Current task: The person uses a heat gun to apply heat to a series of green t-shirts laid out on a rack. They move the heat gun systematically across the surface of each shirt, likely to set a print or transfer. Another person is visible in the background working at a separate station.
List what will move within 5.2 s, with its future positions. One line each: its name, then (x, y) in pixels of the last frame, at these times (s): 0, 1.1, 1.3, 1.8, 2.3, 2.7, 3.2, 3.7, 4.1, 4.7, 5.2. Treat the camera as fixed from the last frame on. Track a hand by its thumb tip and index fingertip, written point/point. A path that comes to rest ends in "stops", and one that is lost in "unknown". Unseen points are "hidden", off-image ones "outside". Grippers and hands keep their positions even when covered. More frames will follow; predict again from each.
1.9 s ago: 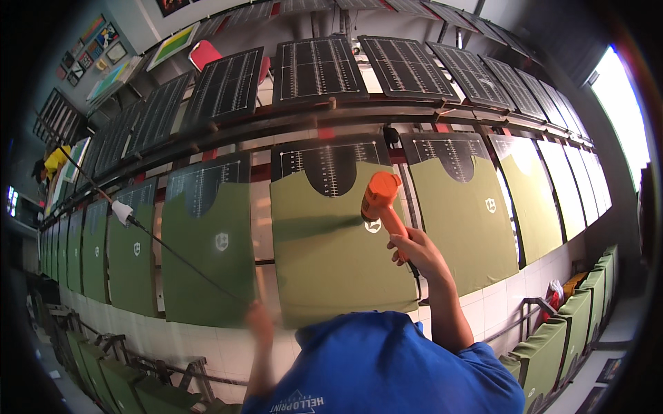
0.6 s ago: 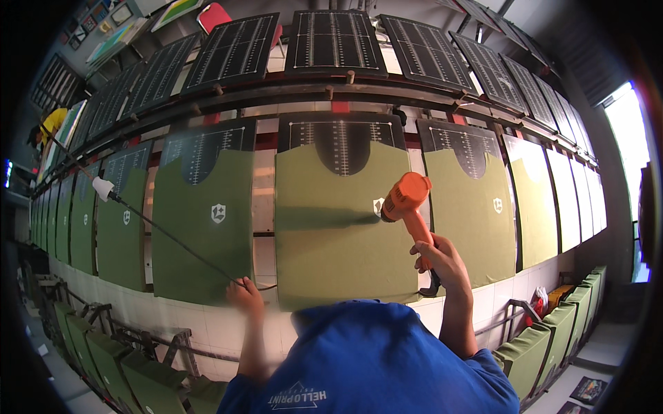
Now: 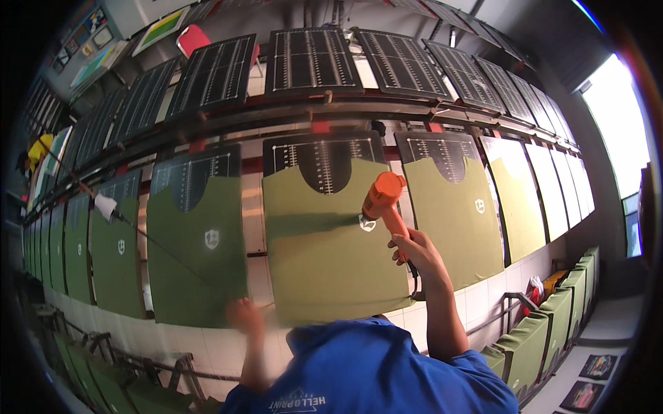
orange heat gun: (385, 203) (504, 215) (508, 200) (501, 192) (506, 199) (501, 191) (502, 191) (502, 197) (507, 200) (543, 200) (550, 183)
black power cord: (207, 283) (367, 323) (416, 300) (403, 262) (420, 253) (418, 265) (415, 263) (423, 254) (417, 272) (484, 247) (502, 229)
left hand: (245, 299)/(244, 303) (360, 320)/(361, 320) (437, 295)/(439, 293) (446, 272)/(446, 275) (395, 278)/(392, 279) (386, 280)/(383, 280) (387, 279)/(383, 280) (395, 279)/(392, 276) (462, 277)/(462, 277) (523, 263)/(524, 263) (531, 245)/(530, 244)
right hand: (398, 237)/(392, 237) (511, 241)/(500, 239) (514, 223)/(505, 223) (512, 215)/(503, 216) (516, 222)/(507, 222) (511, 214)/(503, 215) (510, 213)/(502, 215) (511, 220)/(504, 222) (514, 224)/(507, 224) (549, 219)/(541, 220) (556, 199)/(550, 203)

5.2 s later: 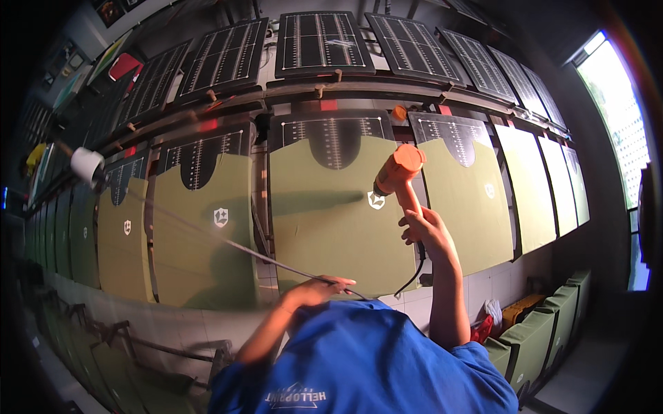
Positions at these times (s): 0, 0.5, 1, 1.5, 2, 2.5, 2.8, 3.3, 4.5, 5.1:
orange heat gun: (401, 176) (389, 175) (393, 185) (405, 191) (400, 180) (391, 182) (422, 193) (518, 191) (516, 179) (514, 182)
black power cord: (254, 254) (249, 263) (249, 245) (245, 252) (250, 251) (251, 263) (273, 257) (383, 256) (423, 247) (419, 246)
left hand: (345, 288)/(354, 284) (293, 232)/(268, 216) (294, 237)/(263, 221) (297, 242)/(265, 223) (301, 274)/(294, 249) (354, 300)/(357, 297) (389, 296)/(390, 296) (465, 282)/(459, 281) (382, 268)/(376, 264) (393, 263)/(388, 257)
right hand: (410, 211)/(404, 216) (402, 211)/(396, 213) (407, 224)/(402, 225) (415, 227)/(410, 226) (410, 214)/(404, 216) (401, 221)/(396, 222) (434, 231)/(427, 230) (520, 215)/(512, 218) (519, 202)/(512, 205) (520, 207)/(513, 210)

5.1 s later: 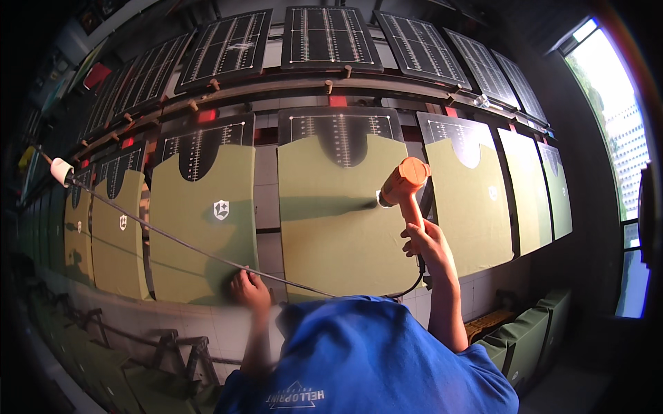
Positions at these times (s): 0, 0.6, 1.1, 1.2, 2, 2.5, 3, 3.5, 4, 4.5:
orange heat gun: (406, 187) (410, 197) (411, 179) (421, 187) (524, 190) (516, 179) (518, 181) stops
black power cord: (233, 264) (236, 260) (234, 258) (250, 254) (397, 245) (450, 232) (437, 244) (437, 235) (436, 237) (402, 252)
left hand: (251, 274)/(246, 268) (276, 276)/(273, 265) (357, 300)/(359, 298) (369, 298)/(371, 297) (475, 274)/(475, 272) (448, 263)/(448, 256) (394, 252)/(389, 248) (399, 254)/(389, 249) (424, 257)/(420, 250) (478, 267)/(474, 269)
right hand: (409, 224)/(405, 227) (415, 232)/(411, 234) (410, 217)/(404, 218) (424, 223)/(418, 224) (524, 214)/(518, 217) (521, 203)/(512, 206) (521, 204)/(513, 206) (524, 208)/(516, 213) stops

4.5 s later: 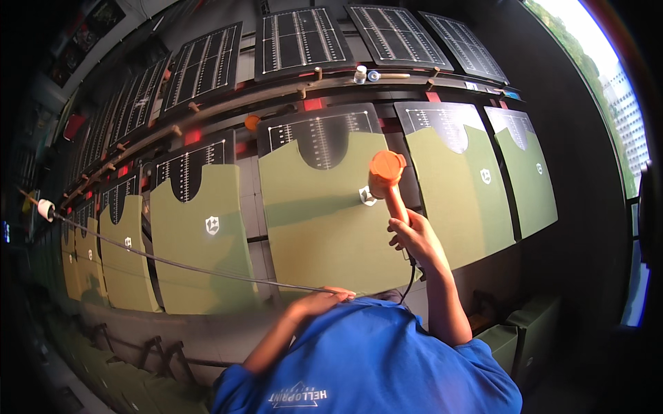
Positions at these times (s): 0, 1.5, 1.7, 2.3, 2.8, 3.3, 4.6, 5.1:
orange heat gun: (386, 181) (509, 158) (514, 158) (510, 165) (512, 170) (511, 158) (558, 157) (558, 158)
black power cord: (228, 276) (413, 246) (412, 245) (406, 243) (410, 242) (408, 253) (487, 223) (526, 204)
left hand: (348, 294)/(353, 294) (407, 261)/(402, 255) (380, 267)/(373, 266) (380, 263)/(372, 263) (407, 263)/(395, 247) (485, 258)/(483, 258) (518, 231)/(514, 228) (497, 220)/(493, 220)
right hand: (393, 220)/(391, 222) (517, 182)/(509, 185) (519, 183)/(513, 187) (519, 191)/(512, 194) (522, 196)/(515, 198) (521, 185)/(514, 189) (563, 179)/(560, 181) (563, 179)/(560, 181)

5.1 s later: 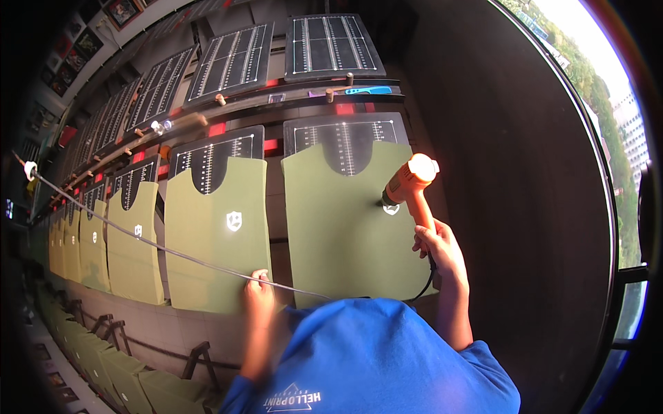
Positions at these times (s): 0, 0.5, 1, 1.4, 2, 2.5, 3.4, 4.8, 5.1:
orange heat gun: (412, 185) (412, 192) (415, 198) (412, 193) (470, 383) outside outside outside outside
black power cord: (218, 267) (218, 269) (217, 277) (211, 265) (358, 328) (429, 360) outside outside outside
left hand: (263, 275)/(265, 273) (271, 272)/(271, 270) (272, 272)/(272, 270) (292, 299)/(297, 283) (320, 278)/(331, 278) (476, 284)/(495, 264) outside (550, 409)/(554, 407) (546, 411)/(551, 409)
right hand: (416, 228)/(416, 231) (413, 236)/(413, 240) (415, 245)/(415, 245) (407, 239)/(407, 235) (435, 391)/(435, 386) outside outside outside outside

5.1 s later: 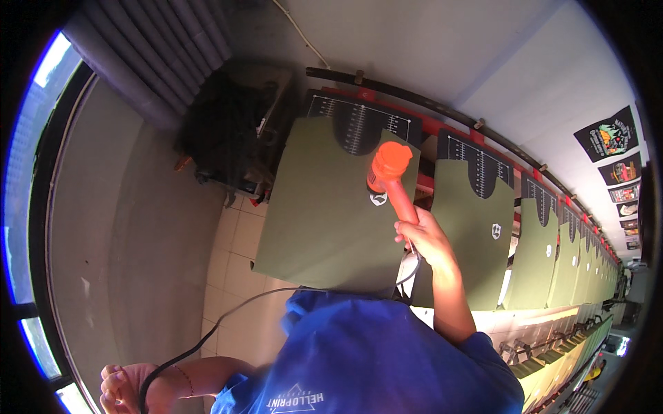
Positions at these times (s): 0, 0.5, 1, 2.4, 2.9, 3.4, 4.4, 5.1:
orange heat gun: (391, 176) (474, 200) (521, 224) (525, 232) (520, 230) (526, 220) (566, 243) (567, 249)
black power cord: (238, 306) (330, 298) (424, 312) (454, 307) (459, 301) (480, 302) (541, 323) (508, 319)
left hand: outside/(117, 396) outside/(144, 399) outside outside outside outside (558, 405)/(559, 388) (519, 366)/(509, 347)
right hand: (397, 226)/(395, 215) (473, 240)/(472, 236) (515, 257)/(513, 254) (520, 266)/(519, 264) (518, 266)/(516, 261) (525, 254)/(522, 250) (562, 266)/(560, 265) (563, 270)/(562, 269)

